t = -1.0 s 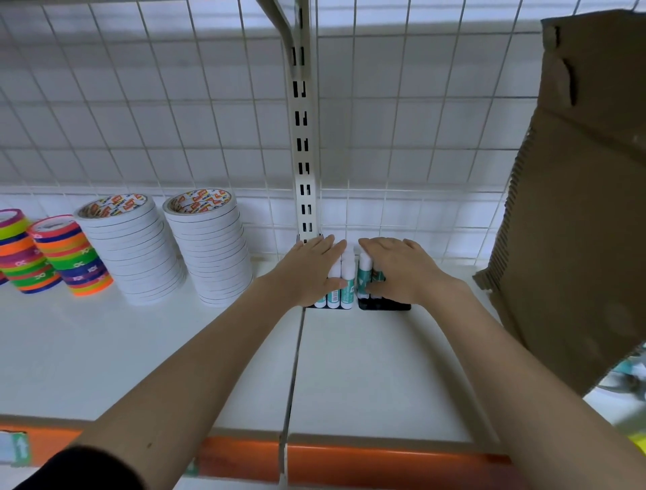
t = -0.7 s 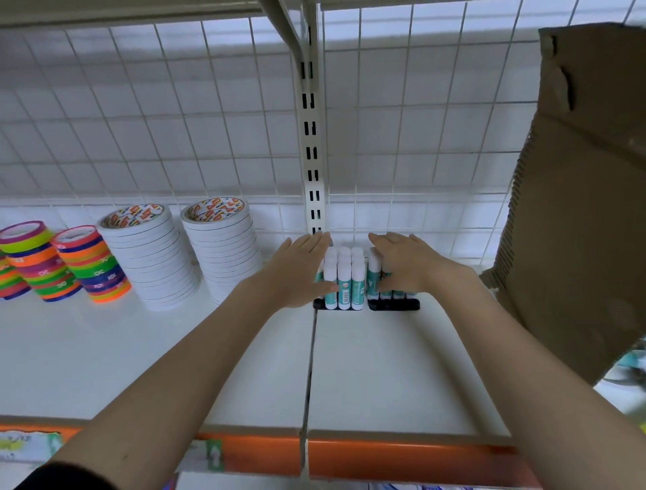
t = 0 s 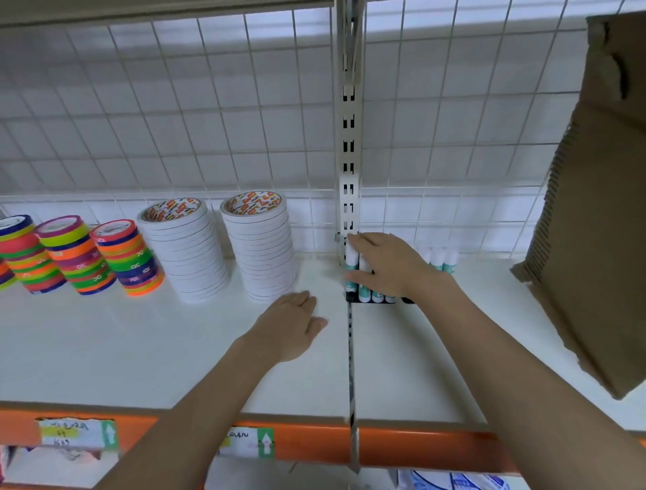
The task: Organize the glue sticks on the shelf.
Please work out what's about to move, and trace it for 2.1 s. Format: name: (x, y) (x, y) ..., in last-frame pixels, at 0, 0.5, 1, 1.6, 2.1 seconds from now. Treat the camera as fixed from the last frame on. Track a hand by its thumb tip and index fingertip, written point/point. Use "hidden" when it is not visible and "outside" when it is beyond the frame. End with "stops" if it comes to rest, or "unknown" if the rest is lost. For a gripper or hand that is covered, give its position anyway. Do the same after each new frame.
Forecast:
black tray of white and green glue sticks: (370, 275) (367, 273) (360, 273) stops
left hand: (325, 314)/(316, 290) (324, 315)/(315, 293) (319, 315)/(310, 299) (325, 317)/(315, 299) (337, 248)/(333, 248)
right hand: (344, 270)/(346, 230) (341, 266)/(343, 231) (335, 266)/(335, 235) (328, 265)/(333, 230) (403, 242)/(401, 223)

